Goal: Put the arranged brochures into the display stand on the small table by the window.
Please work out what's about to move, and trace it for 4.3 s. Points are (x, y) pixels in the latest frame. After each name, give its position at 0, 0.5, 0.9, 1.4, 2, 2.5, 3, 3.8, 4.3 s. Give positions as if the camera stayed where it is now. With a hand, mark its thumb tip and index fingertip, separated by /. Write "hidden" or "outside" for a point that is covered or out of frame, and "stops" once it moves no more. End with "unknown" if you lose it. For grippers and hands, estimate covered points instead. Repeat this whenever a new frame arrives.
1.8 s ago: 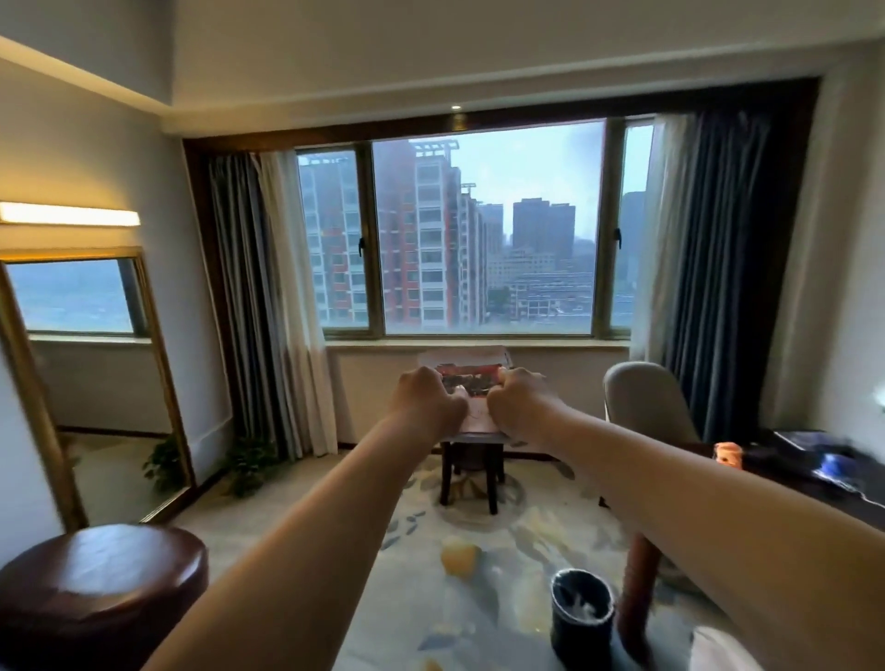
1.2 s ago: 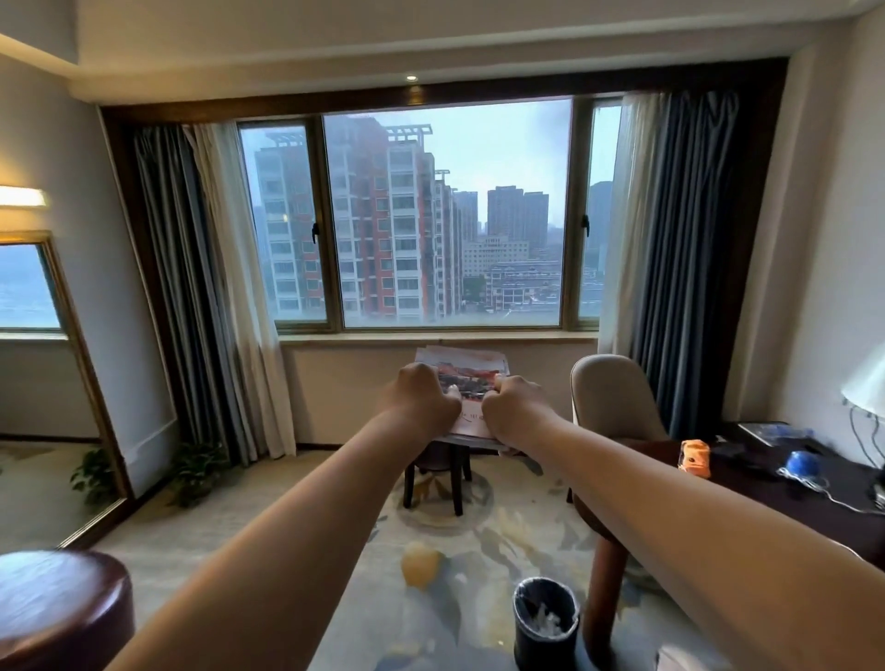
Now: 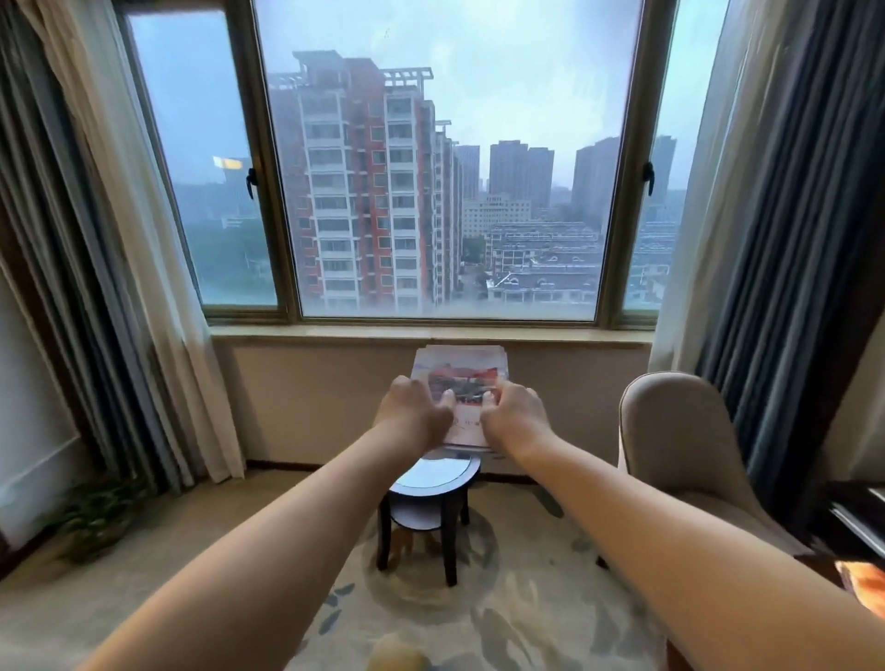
pink and red brochure stack: (462, 393) (430, 338) (412, 344) (417, 374) (419, 437) (422, 459) (423, 456) (425, 458) (434, 461)
light blue brochure stack: hidden hidden hidden hidden hidden (420, 443) (420, 441) (424, 443) (425, 462)
left hand: (447, 390)/(428, 381) (421, 336)/(409, 332) (406, 341)/(398, 340) (418, 373)/(407, 364) (420, 445)/(401, 431) (418, 465)/(407, 453) (416, 457)/(406, 448) (420, 457)/(414, 449) (429, 459)/(420, 456)
right hand: (487, 395)/(486, 389) (444, 341)/(441, 341) (419, 345)/(420, 337) (424, 381)/(430, 370) (424, 438)/(428, 433) (429, 462)/(437, 455) (431, 461)/(437, 455) (429, 463)/(435, 458) (437, 465)/(446, 462)

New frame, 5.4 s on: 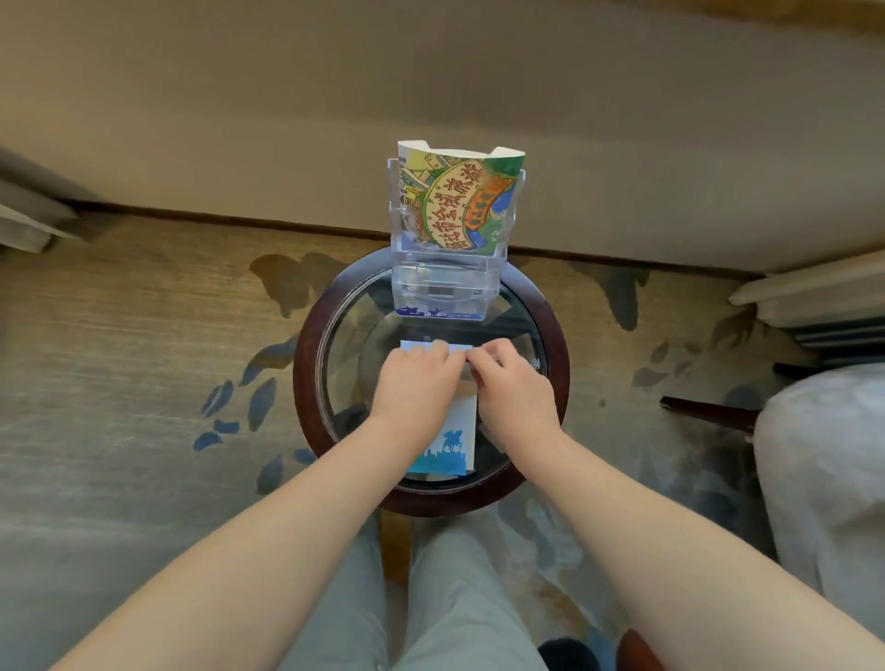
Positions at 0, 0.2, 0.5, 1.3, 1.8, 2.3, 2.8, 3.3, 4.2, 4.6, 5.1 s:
pink and red brochure stack: (466, 376) (467, 346) (479, 244) (468, 253) (458, 272) stops
light blue brochure stack: (445, 432) (445, 432) (445, 432) (445, 432) (445, 432) (440, 416) (443, 442) (469, 203) (460, 212) (443, 240) (453, 257)
left hand: (437, 382)/(453, 352) (435, 335)/(452, 301) (450, 239)/(470, 198) (438, 274)/(461, 232) (425, 369)/(423, 314) (418, 403)/(425, 337) (415, 410)/(423, 383) (409, 125)/(437, 93) (421, 215)/(433, 198) (405, 242)/(423, 226) (408, 287)/(425, 256)
right hand: (484, 383)/(468, 361) (487, 342)/(470, 315) (503, 252)/(484, 223) (488, 283)/(477, 235) (489, 362)/(516, 279) (467, 409)/(461, 340) (478, 412)/(457, 383) (524, 130)/(509, 109) (506, 241)/(476, 204) (488, 277)/(463, 230) (499, 283)/(480, 241)

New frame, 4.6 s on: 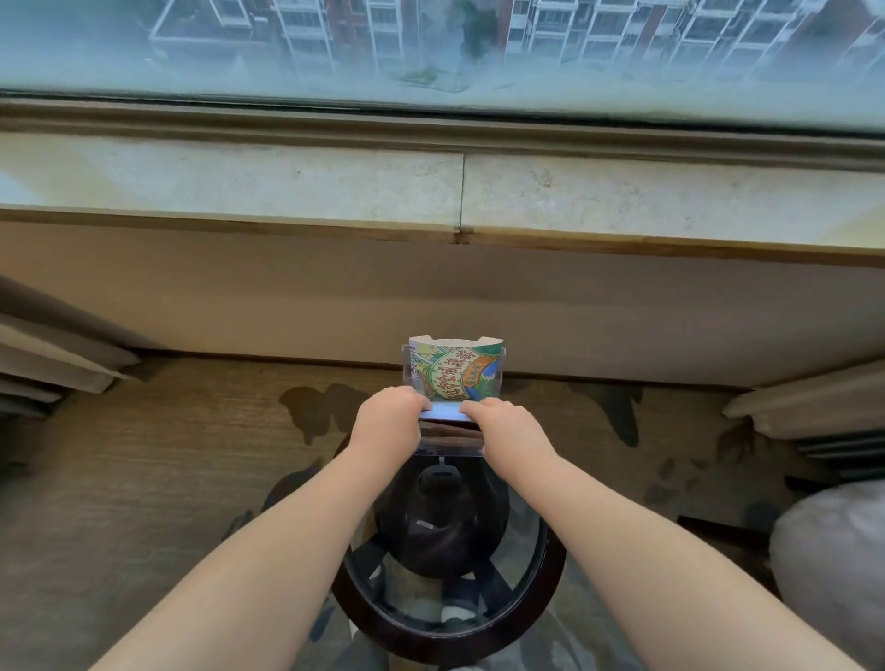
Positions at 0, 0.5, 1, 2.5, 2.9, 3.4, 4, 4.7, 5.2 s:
light blue brochure stack: (445, 412) (453, 423) (456, 436) (459, 415) (453, 400) (457, 403) (453, 401) (452, 383) (452, 383)
left hand: (417, 414)/(430, 399) (420, 449)/(432, 424) (410, 467)/(434, 449) (410, 425)/(432, 411) (425, 413)/(430, 379) (430, 436)/(446, 376) (431, 469)/(441, 401) (419, 481)/(411, 426) (412, 455)/(412, 411)
right hand: (481, 440)/(461, 402) (490, 445)/(473, 411) (523, 472)/(489, 452) (521, 423)/(490, 409) (483, 416)/(470, 382) (485, 446)/(472, 395) (492, 452)/(488, 388) (492, 482)/(494, 432) (504, 477)/(500, 424)

